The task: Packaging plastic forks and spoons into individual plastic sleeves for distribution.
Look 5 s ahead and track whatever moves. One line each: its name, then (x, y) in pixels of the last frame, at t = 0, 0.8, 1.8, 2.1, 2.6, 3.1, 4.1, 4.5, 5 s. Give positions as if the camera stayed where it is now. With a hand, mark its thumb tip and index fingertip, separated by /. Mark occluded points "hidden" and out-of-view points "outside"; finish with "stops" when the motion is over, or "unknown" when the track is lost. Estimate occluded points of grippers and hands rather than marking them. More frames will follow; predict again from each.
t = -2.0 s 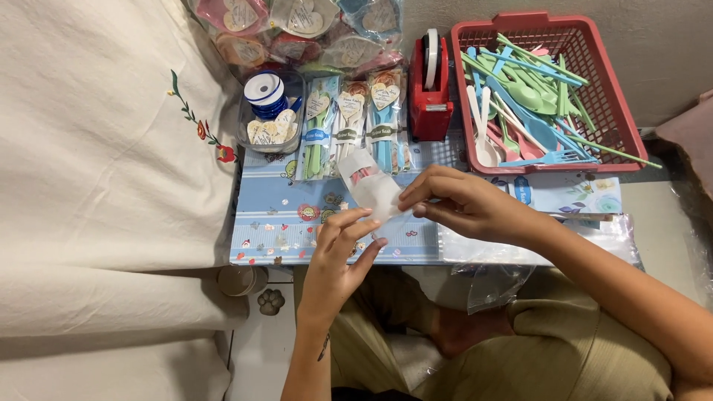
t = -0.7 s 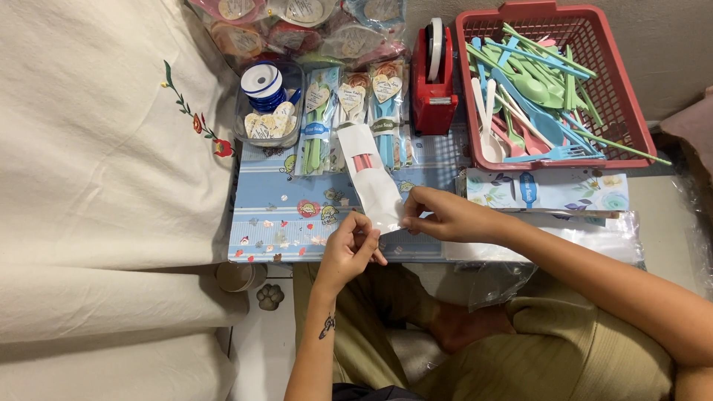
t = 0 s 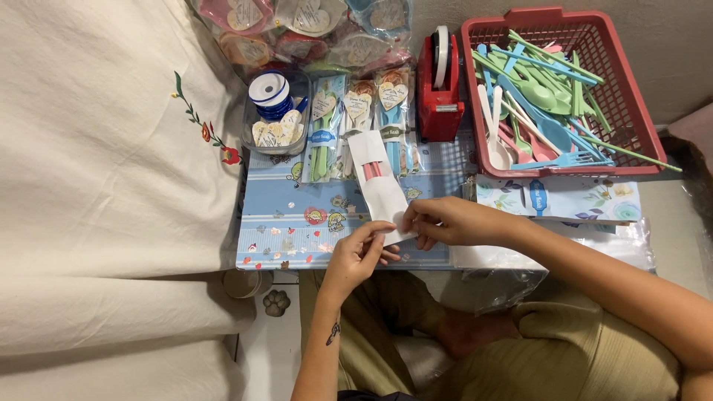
right hand: (416, 227)/(410, 227) (451, 123)/(445, 77) (443, 120)/(437, 94) (446, 122)/(439, 98) (449, 118)/(434, 102) (457, 75)/(458, 70) (456, 89)/(449, 94) (457, 95)/(449, 96) (453, 99)/(446, 100)

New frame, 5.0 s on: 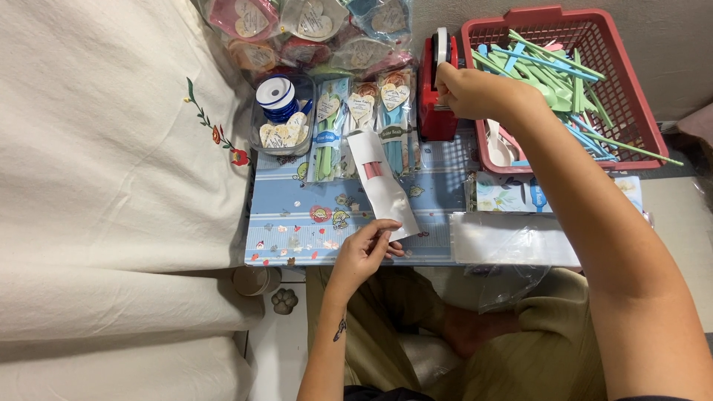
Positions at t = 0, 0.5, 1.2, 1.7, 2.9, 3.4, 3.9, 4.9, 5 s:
right hand: (453, 95)/(446, 97) (436, 122)/(445, 112) (452, 114)/(458, 125) (450, 110)/(453, 122) (453, 109)/(450, 118) (459, 109)/(454, 123) (459, 111)/(451, 123) (446, 131)/(452, 125) (436, 132)/(441, 124)

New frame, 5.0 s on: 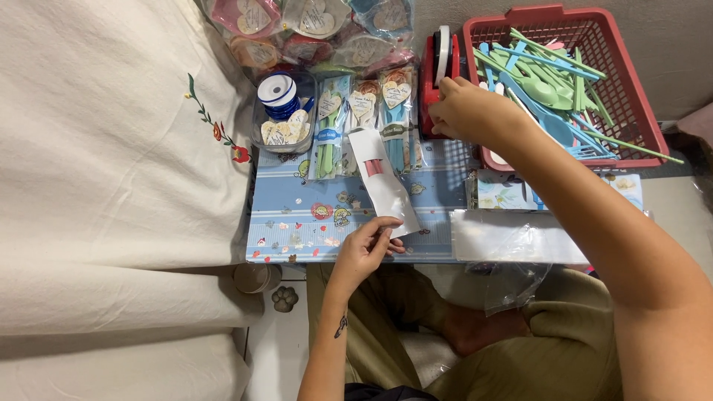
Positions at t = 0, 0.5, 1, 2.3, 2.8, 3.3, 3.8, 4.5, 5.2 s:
right hand: (437, 129)/(442, 122) (417, 214)/(413, 203) (400, 214)/(401, 211) (397, 235)/(385, 217) (397, 224)/(392, 209) (401, 221)/(399, 218) (420, 218)/(397, 224) (410, 218)/(398, 225) (412, 198)/(413, 193)

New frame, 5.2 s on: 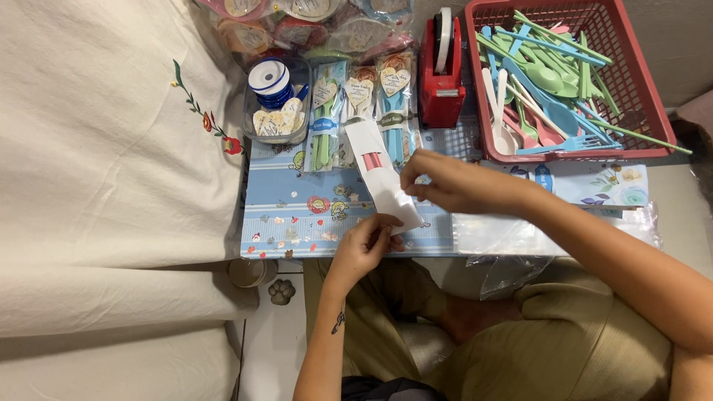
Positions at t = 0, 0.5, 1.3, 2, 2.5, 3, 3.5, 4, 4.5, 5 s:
pink cutlery packet with white card backing: (380, 176) (381, 174) (380, 174) (380, 173) (379, 172) (380, 173) (379, 172) (379, 173) (380, 175) (375, 197)
left hand: (390, 230)/(403, 226) (383, 225)/(394, 209) (384, 224)/(398, 218) (382, 223)/(389, 214) (382, 222)/(388, 215) (381, 222)/(388, 213) (382, 222)/(389, 213) (382, 224)/(389, 215) (385, 225)/(390, 217) (374, 241)/(380, 233)
right hand: (414, 194)/(414, 189) (403, 189)/(403, 184) (404, 199)/(406, 196) (401, 207)/(403, 206) (399, 215)/(399, 206) (399, 211)/(400, 203) (400, 212)/(399, 203) (397, 207)/(396, 199) (395, 202)/(399, 189) (389, 197)/(391, 184)

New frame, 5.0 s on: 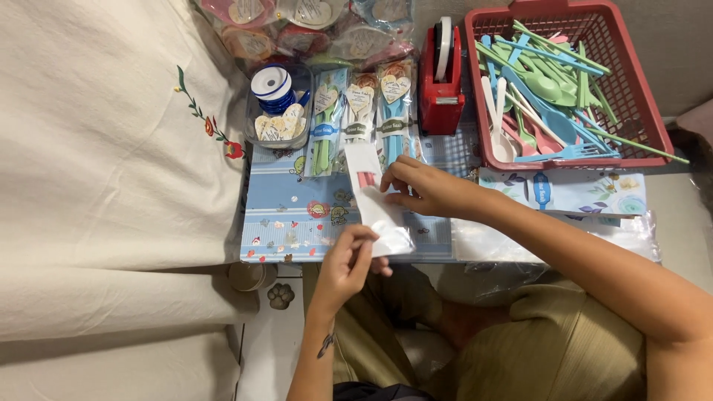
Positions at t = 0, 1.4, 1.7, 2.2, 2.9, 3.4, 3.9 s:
pink cutlery packet with white card backing: (374, 200) (351, 284) (354, 280) (360, 204) (360, 143) (361, 123) (362, 127)
left hand: (372, 245)/(379, 237) (357, 210)/(362, 186) (354, 206)/(358, 185) (368, 218)/(340, 175) (372, 197)/(370, 145) (354, 171)/(364, 153) (360, 179)/(365, 154)
right hand: (388, 201)/(390, 189) (380, 238)/(372, 214) (375, 220)/(370, 209) (399, 168)/(391, 149) (402, 184)/(397, 157) (400, 192)/(393, 167) (399, 190)/(391, 167)

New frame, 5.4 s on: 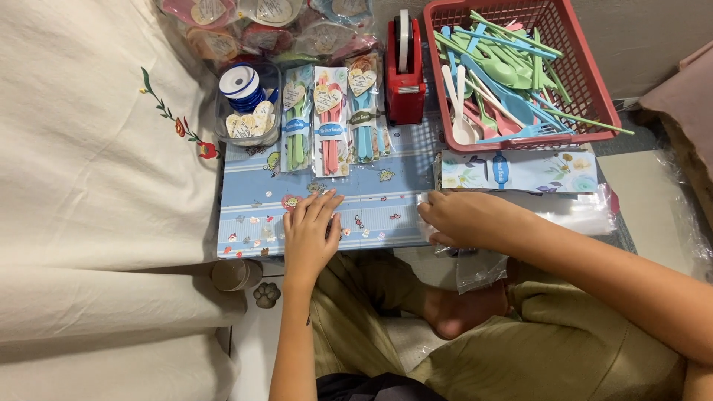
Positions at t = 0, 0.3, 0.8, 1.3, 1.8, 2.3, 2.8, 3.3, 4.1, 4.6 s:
empty clear plastic sleeve: (518, 214) (517, 213) (499, 223) (392, 203) (378, 183) (374, 202) (386, 199) (388, 197) (387, 198) (395, 195)
left hand: (337, 216)/(343, 199) (337, 216)/(343, 199) (337, 216)/(343, 199) (383, 305)/(417, 300) (312, 231)/(278, 157) (370, 203)/(375, 197) (357, 196)/(367, 184) (309, 126)/(266, 84) (380, 194)/(383, 204) (384, 206)/(380, 215)
right hand: (433, 241)/(433, 220) (432, 229)/(444, 222) (411, 229)/(421, 222) (377, 174)/(381, 170) (398, 176)/(387, 179) (389, 209)/(381, 207) (396, 201)/(384, 183) (394, 201)/(390, 169) (410, 190)/(413, 172) (512, 200)/(511, 173)

